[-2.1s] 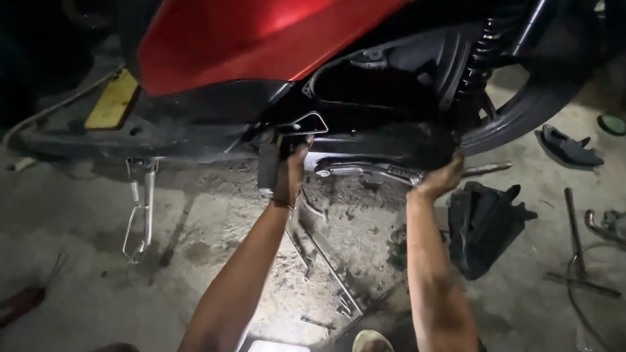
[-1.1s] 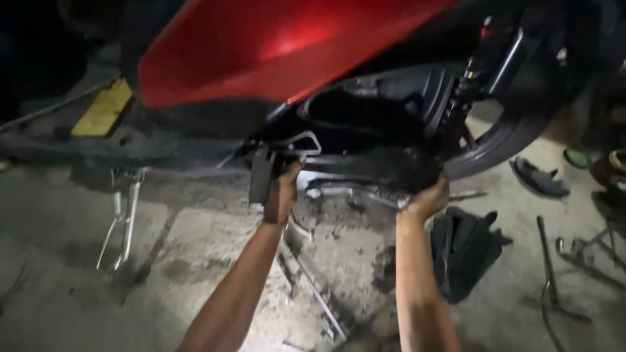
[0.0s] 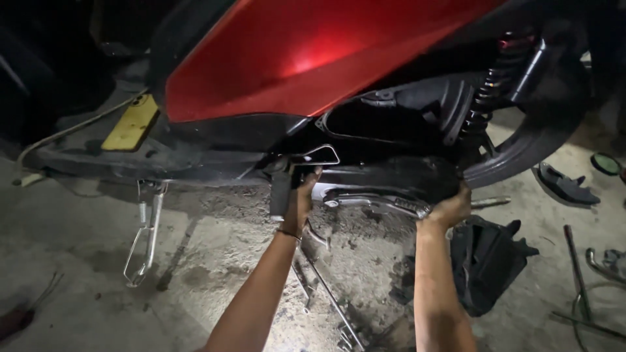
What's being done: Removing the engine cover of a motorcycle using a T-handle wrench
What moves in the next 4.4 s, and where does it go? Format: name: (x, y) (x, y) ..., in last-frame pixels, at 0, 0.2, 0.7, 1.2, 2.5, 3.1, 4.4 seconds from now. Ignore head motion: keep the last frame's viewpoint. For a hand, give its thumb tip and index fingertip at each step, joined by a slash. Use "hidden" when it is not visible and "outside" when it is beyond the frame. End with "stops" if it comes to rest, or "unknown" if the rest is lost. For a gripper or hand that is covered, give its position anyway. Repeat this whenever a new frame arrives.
T-handle wrench: (333, 301) (333, 301) (333, 301) (333, 301) (333, 301) (333, 301) (393, 275)
left hand: (321, 167)/(309, 158) (309, 171)/(308, 161) (319, 158)/(313, 152) (315, 169)/(308, 165) (308, 170)/(309, 169) (329, 184)/(301, 161) (323, 179)/(296, 151)
right hand: (457, 181)/(449, 175) (459, 183)/(449, 175) (462, 180)/(451, 172) (455, 180)/(456, 179) (462, 181)/(464, 181) (388, 246)/(411, 248) (395, 272)/(383, 271)

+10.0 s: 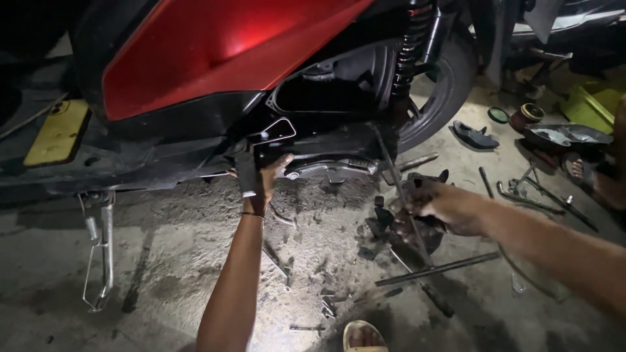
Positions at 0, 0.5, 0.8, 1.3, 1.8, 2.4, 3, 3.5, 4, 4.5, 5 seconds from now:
T-handle wrench: (407, 210) (393, 204) (390, 207) (421, 217) (425, 205) (426, 203) (432, 204) (429, 207) (430, 206) (424, 204) (428, 207)
right hand: (405, 215)/(398, 214) (389, 202)/(390, 212) (389, 204)/(390, 209) (412, 213)/(412, 221) (416, 205)/(415, 209) (421, 206)/(422, 212) (426, 203)/(428, 210) (424, 213)/(426, 215) (423, 208)/(421, 211) stops

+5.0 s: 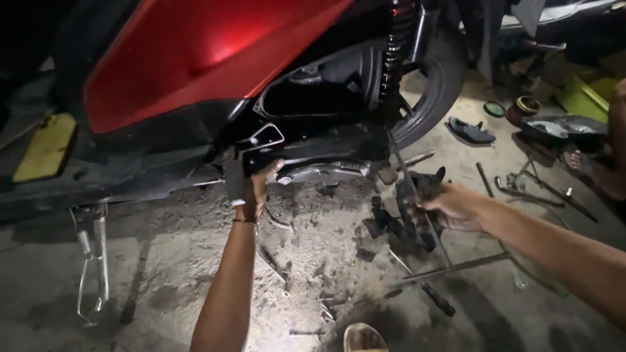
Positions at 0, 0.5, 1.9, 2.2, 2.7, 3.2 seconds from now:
T-handle wrench: (421, 207) (415, 207) (387, 286) stops
right hand: (419, 211)/(417, 208) (404, 200)/(402, 200) (391, 132)/(402, 129) (393, 139)/(397, 142) (369, 131)/(379, 129) (367, 148)/(375, 143)

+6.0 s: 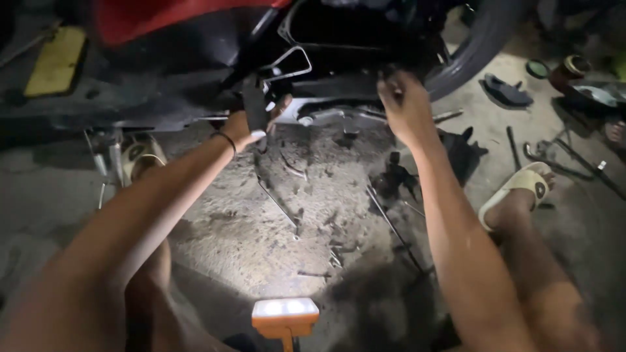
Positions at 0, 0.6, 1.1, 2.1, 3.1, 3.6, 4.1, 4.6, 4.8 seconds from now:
black engine cover: (347, 98) (339, 98) (342, 97) (342, 103) (343, 98) (340, 105) (338, 118) (383, 168) (404, 169)
left hand: (253, 101)/(276, 101) (259, 99)/(256, 95) (288, 114)/(266, 99) (281, 118)/(261, 104) (274, 139)/(265, 133) (280, 135)/(269, 122) (289, 140)/(263, 115) (308, 213)/(299, 166) (313, 211)/(302, 171)
right hand: (382, 88)/(386, 89) (327, 115)/(340, 125) (312, 102)/(322, 96) (279, 149)/(292, 140) (268, 108)/(275, 106) (271, 110)/(277, 116) (418, 99)/(394, 103) (463, 176)/(445, 161) (463, 175)/(445, 160)

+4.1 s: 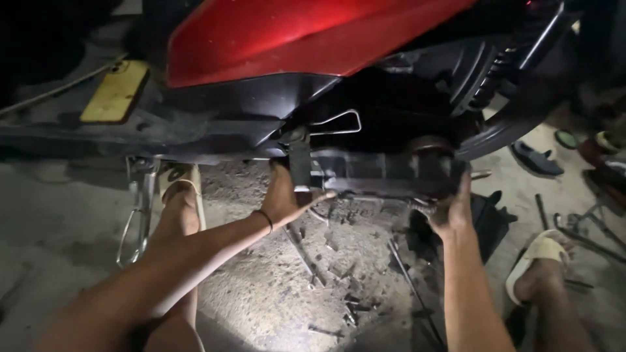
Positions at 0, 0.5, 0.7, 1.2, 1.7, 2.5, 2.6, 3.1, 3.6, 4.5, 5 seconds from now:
black engine cover: (381, 176) (428, 237) (451, 243) (454, 243) (427, 225) (402, 217) (397, 215) (390, 176) (382, 163) (386, 156) (387, 154)
left hand: (330, 194)/(305, 164) (342, 273)/(338, 223) (349, 274)/(343, 230) (348, 266)/(347, 231) (341, 234)/(336, 190) (313, 210)/(292, 184) (279, 176)/(291, 182) (313, 182)/(298, 163) (313, 158)/(296, 146) (319, 138)/(300, 127) (322, 144)/(299, 126)
right hand: (466, 169)/(438, 166) (519, 262)/(493, 237) (518, 260)/(492, 235) (512, 247)/(486, 221) (532, 244)/(499, 212) (500, 219)/(475, 203) (489, 209)/(468, 201) (480, 172)/(463, 175) (464, 151)/(456, 154) (468, 141)/(458, 145) (470, 120)/(460, 130)

